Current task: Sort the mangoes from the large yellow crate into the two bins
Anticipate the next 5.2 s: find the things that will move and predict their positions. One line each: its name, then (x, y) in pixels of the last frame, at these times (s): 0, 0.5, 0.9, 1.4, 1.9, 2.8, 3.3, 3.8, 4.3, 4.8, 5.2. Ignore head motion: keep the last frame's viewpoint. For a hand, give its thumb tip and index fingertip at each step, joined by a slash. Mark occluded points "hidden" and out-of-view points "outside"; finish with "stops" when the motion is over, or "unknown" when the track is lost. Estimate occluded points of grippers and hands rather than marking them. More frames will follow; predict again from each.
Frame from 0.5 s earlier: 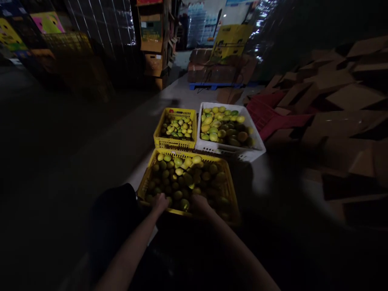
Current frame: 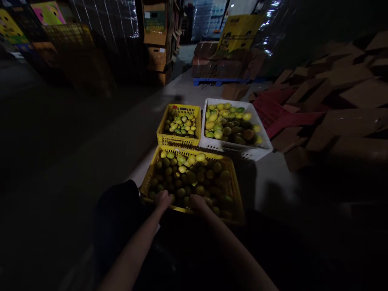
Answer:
round green mango: hidden (203, 172) (236, 178) (231, 182) (231, 184) (226, 176) (217, 168) (220, 165) (223, 162) (219, 162) (213, 166)
yellow mango: hidden hidden hidden (185, 162) (190, 162) (197, 163) (194, 161) (197, 159) (205, 159) (201, 156) (196, 162)
left hand: (170, 195)/(170, 197) (171, 197)/(169, 198) (177, 205)/(175, 198) (186, 167)/(185, 157) (188, 160)/(189, 154) (195, 154)/(202, 157) (189, 154)/(198, 155) (198, 154)/(194, 155) (209, 167)/(203, 150) (196, 154)/(197, 152) (196, 153)/(197, 155)
right hand: (187, 204)/(190, 201) (201, 176)/(201, 172) (242, 166)/(233, 167) (234, 170)/(228, 171) (234, 172)/(230, 173) (229, 164)/(221, 162) (226, 163)/(217, 162) unknown

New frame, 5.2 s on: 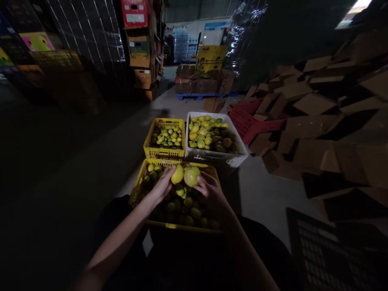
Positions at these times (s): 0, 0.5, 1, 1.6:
round green mango: (192, 176) (193, 180) (198, 173) (198, 170)
left hand: (175, 165)/(177, 167) (175, 167)/(182, 187) (186, 180)/(181, 163) (175, 168)/(177, 161)
right hand: (198, 176)/(195, 172) (196, 171)/(186, 179) (191, 181)/(203, 167) (203, 173)/(203, 168)

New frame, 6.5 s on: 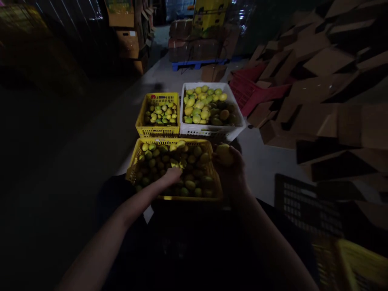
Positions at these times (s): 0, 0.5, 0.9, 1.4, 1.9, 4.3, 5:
oval yellow mango: (224, 155) (220, 151) (211, 146) (192, 157) (190, 160) hidden (170, 144)
large green mango: hidden hidden (168, 170) (156, 138) (154, 139) (168, 153) (186, 145)
right hand: (219, 152)/(213, 147) (223, 141)/(217, 142) (216, 136)/(208, 138) (192, 149)/(186, 150) (187, 151)/(186, 151) (163, 161)/(168, 141) (181, 150)/(186, 136)

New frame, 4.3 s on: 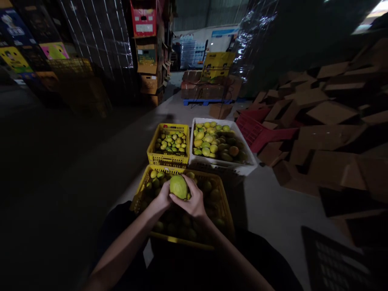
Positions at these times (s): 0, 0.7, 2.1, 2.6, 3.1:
oval yellow mango: hidden (181, 178) (173, 181) stops
large green mango: (178, 187) (197, 182) (188, 183) (192, 185) (192, 188)
left hand: (175, 180)/(177, 177) (185, 187)/(181, 174) (176, 176)/(178, 175) (174, 172)/(179, 175) (173, 173)/(180, 178)
right hand: (172, 195)/(180, 175) (192, 186)/(198, 174) (193, 179)/(189, 179) (197, 175)/(188, 180) (198, 180)/(189, 183)

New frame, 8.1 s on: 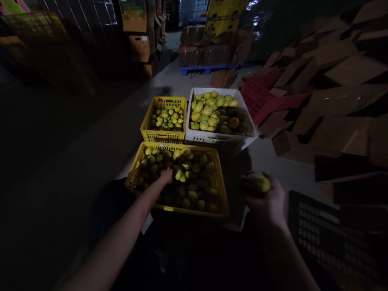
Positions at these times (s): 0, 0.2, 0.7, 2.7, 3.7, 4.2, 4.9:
yellow-green mango: (257, 184) (231, 170) (212, 164) (195, 162) (189, 153) (193, 159) (178, 160)
yellow-green mango: hidden hidden (177, 185) (177, 159) (173, 150) (160, 156) (166, 145)
left hand: (176, 176)/(174, 172) (175, 177)/(174, 173) (181, 174)/(180, 176) (175, 150)/(183, 156) (167, 146)/(174, 144) (157, 148)/(165, 144) (171, 147)/(169, 146)
right hand: (254, 169)/(252, 170) (230, 160)/(230, 161) (212, 151)/(212, 153) (197, 154)/(194, 155) (196, 153)/(193, 150) (196, 148)/(186, 150) (173, 166)/(178, 150)

